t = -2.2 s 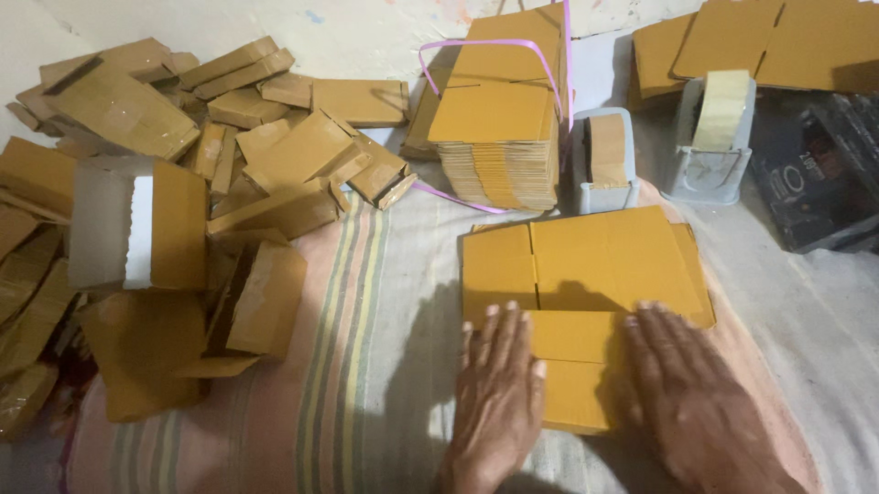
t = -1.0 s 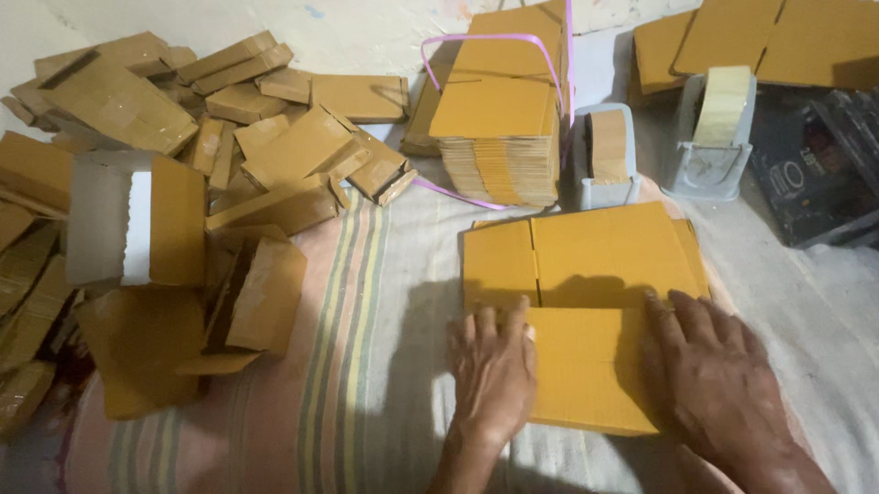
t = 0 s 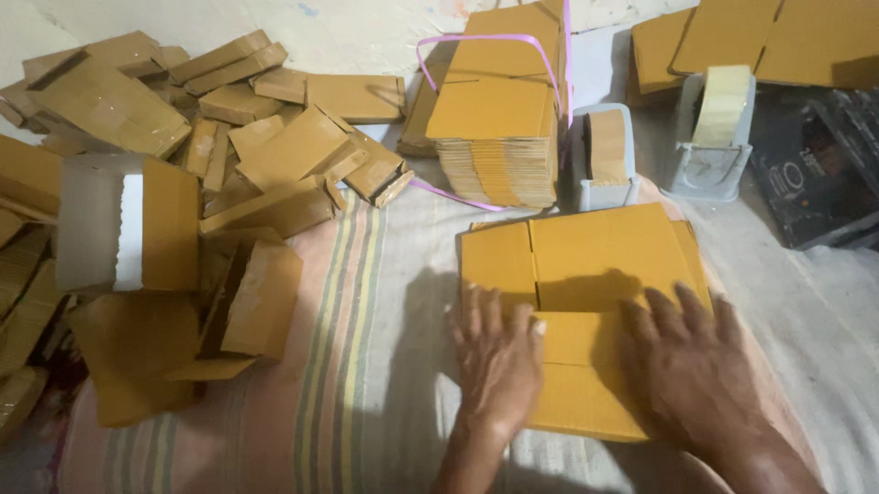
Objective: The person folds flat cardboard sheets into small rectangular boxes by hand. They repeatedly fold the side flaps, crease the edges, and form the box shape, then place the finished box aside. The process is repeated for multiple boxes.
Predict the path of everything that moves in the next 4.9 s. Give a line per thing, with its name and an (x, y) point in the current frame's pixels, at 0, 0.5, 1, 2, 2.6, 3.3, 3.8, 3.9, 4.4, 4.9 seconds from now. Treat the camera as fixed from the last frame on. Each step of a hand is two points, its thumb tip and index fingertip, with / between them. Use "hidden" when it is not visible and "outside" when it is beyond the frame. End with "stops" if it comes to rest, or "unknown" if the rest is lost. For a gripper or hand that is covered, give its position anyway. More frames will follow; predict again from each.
yellow-brown cardboard box: (582, 370) (582, 370) (591, 374) (603, 381) (601, 384) (592, 384) (592, 379) (595, 378) (594, 365) (605, 353)
left hand: (537, 320)/(525, 316) (553, 330)/(540, 315) (516, 352)/(510, 311) (612, 342)/(585, 331) (614, 350)/(583, 331) (639, 471)/(577, 340) (572, 459)/(550, 351) (559, 451)/(536, 352) (548, 430)/(514, 329) (512, 317)/(512, 295)
right hand: (627, 349)/(630, 289) (605, 355)/(610, 290) (633, 336)/(645, 309) (626, 350)/(636, 316) (630, 327)/(617, 317) (625, 342)/(618, 319) (626, 461)/(618, 378) (634, 458)/(628, 379) (629, 430)/(642, 366) (663, 298)/(653, 292)

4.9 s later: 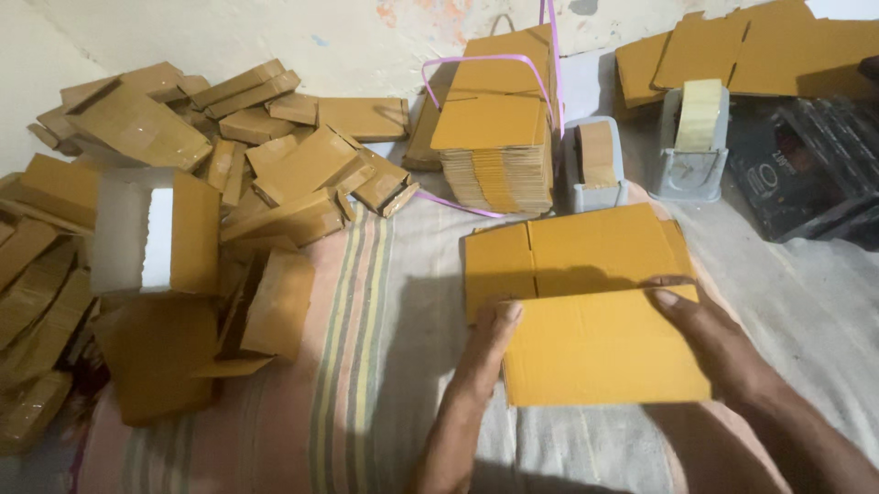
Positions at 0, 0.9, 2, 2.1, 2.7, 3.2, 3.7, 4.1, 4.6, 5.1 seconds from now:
yellow-brown cardboard box: (604, 346) (601, 357) (596, 347) (594, 347) (589, 357) (587, 363) (594, 372) (596, 374) (592, 377) (580, 380)
left hand: (515, 312)/(514, 296) (490, 323)/(484, 284) (499, 354)/(503, 304) (509, 358)/(510, 305) (531, 323)/(512, 304) (521, 334)/(528, 326) (480, 447)/(500, 353) (527, 362)/(515, 326) (503, 360)/(508, 333) (505, 357)/(496, 333)
right hand: (655, 289)/(648, 288) (644, 269)/(628, 290) (623, 328)/(666, 309) (619, 322)/(662, 304) (632, 310)/(648, 323) (657, 315)/(647, 323) (641, 328)/(629, 319) (664, 332)/(631, 324) (514, 403)/(514, 338) (572, 360)/(583, 303)

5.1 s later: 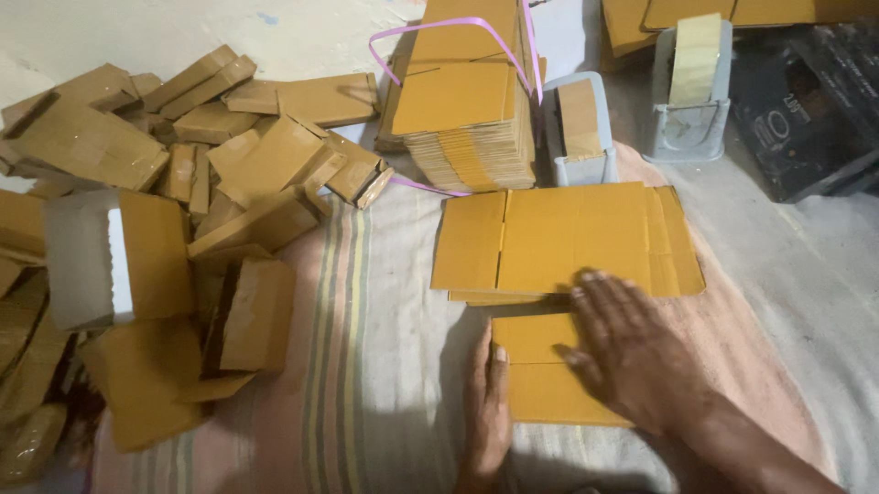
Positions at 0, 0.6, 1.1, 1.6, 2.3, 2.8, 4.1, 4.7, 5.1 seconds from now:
yellow-brown cardboard box: (577, 368) (569, 349) (584, 350) stops
left hand: (497, 349)/(488, 322) (523, 338)/(497, 297) (610, 339)/(581, 291) (623, 321)/(585, 270) (576, 308)/(539, 268) (594, 337)/(571, 288) (604, 402)/(588, 336) (589, 402)/(571, 331) (570, 365)/(537, 319)
right hand: (566, 350)/(575, 286) (598, 416)/(621, 297) (599, 410)/(631, 287) (604, 416)/(629, 291) (601, 406)/(646, 291) (601, 407)/(647, 290) (587, 399)/(598, 309) (594, 384)/(586, 315) (601, 388)/(610, 306)

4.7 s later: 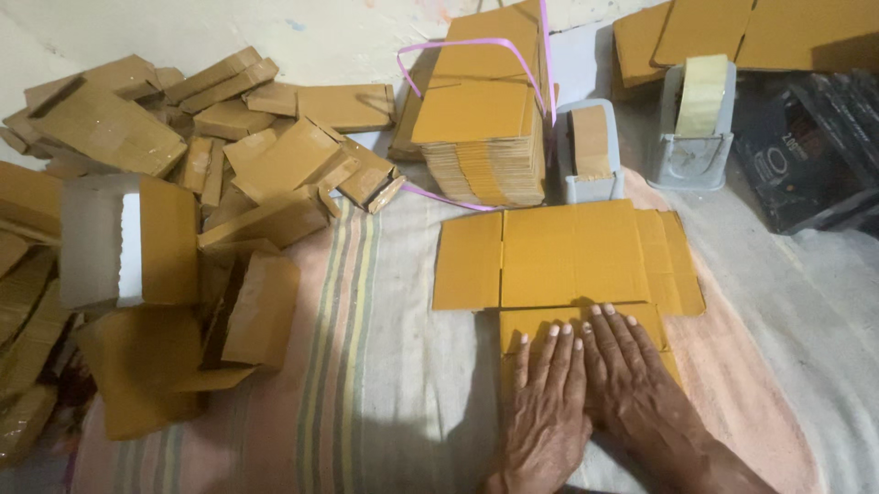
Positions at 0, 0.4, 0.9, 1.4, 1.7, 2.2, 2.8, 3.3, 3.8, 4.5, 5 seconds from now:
left hand: (585, 418)/(570, 345) (569, 378)/(538, 331) (555, 341)/(538, 304) (558, 328)/(550, 324) (562, 311)/(542, 313) (550, 316)/(537, 315) (562, 320)/(544, 315) (576, 355)/(562, 310) (575, 387)/(571, 340) (593, 426)/(563, 344) (527, 348)/(488, 318)
right hand: (591, 399)/(586, 331) (600, 401)/(612, 321) (567, 357)/(564, 302) (581, 325)/(588, 317) (571, 319)/(596, 316) (594, 325)/(611, 304) (590, 335)/(601, 312) (590, 354)/(598, 296) (588, 377)/(584, 311) (585, 420)/(609, 331) (588, 411)/(609, 328)

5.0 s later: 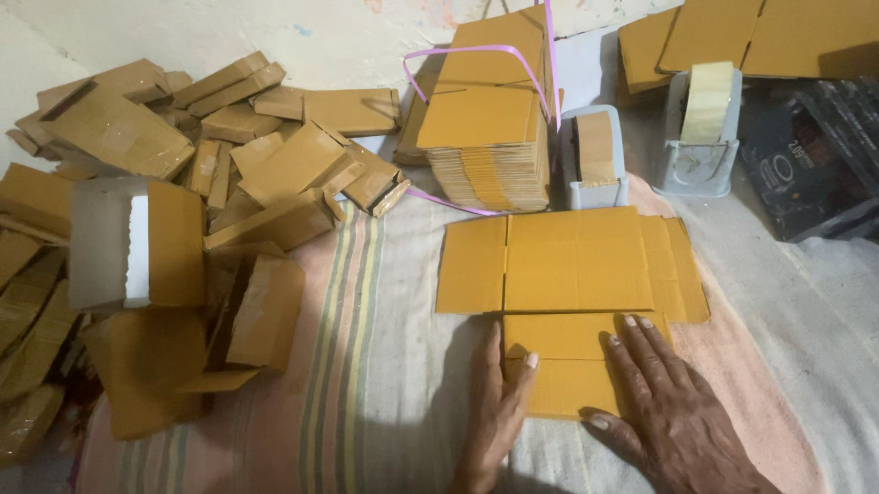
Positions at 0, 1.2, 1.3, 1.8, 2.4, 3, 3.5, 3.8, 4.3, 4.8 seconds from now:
yellow-brown cardboard box: (588, 365) (591, 366) (592, 367) (592, 367) (592, 369) (584, 364) (347, 390) hidden hidden hidden
yellow-brown cardboard box blank: (544, 261) (544, 261) (544, 261) (544, 261) (544, 261) (544, 261) (544, 261) (544, 261) (554, 261) (566, 296)
left hand: (530, 353)/(491, 323) (578, 375)/(485, 309) (582, 384)/(489, 310) (543, 349)/(495, 309) (535, 343)/(498, 309) (481, 355)/(504, 334) (514, 364)/(501, 340) (498, 352)/(470, 322) (481, 278)/(425, 269) (446, 328)/(435, 319)
right hand: (591, 417)/(612, 334) (601, 376)/(684, 297) (604, 375)/(688, 309) (625, 360)/(636, 310) (626, 388)/(624, 336) (631, 399)/(646, 348) (519, 338)/(515, 302) (490, 358)/(469, 323) (609, 318)/(652, 283) (670, 320)/(668, 301)

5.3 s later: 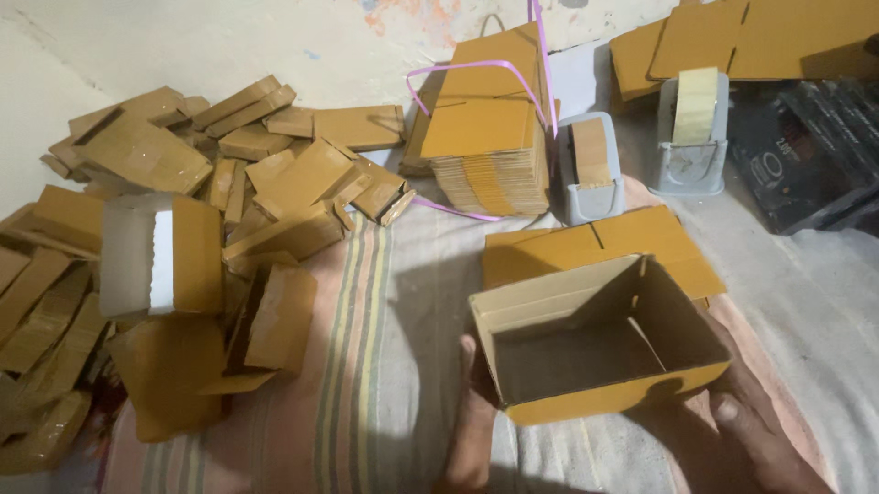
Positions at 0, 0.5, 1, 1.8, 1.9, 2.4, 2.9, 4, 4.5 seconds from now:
yellow-brown cardboard box blank: (593, 339) (586, 338) (578, 342) (576, 356) (575, 355) (584, 350) (579, 356) stops
left hand: (466, 335)/(493, 305) (505, 397)/(479, 312) (532, 368)/(525, 341) (518, 354)/(520, 327) (523, 359)/(513, 319) (504, 361)/(483, 311) (567, 344)/(547, 296) (554, 329)/(535, 291) (533, 339)/(523, 300)
right hand: (717, 391)/(680, 310) (747, 368)/(689, 266) (643, 353)/(644, 301) (621, 361)/(624, 306) (603, 361)/(608, 294) (505, 380)/(498, 312) (587, 351)/(594, 288) (592, 356)/(595, 293) (584, 358)/(598, 295)

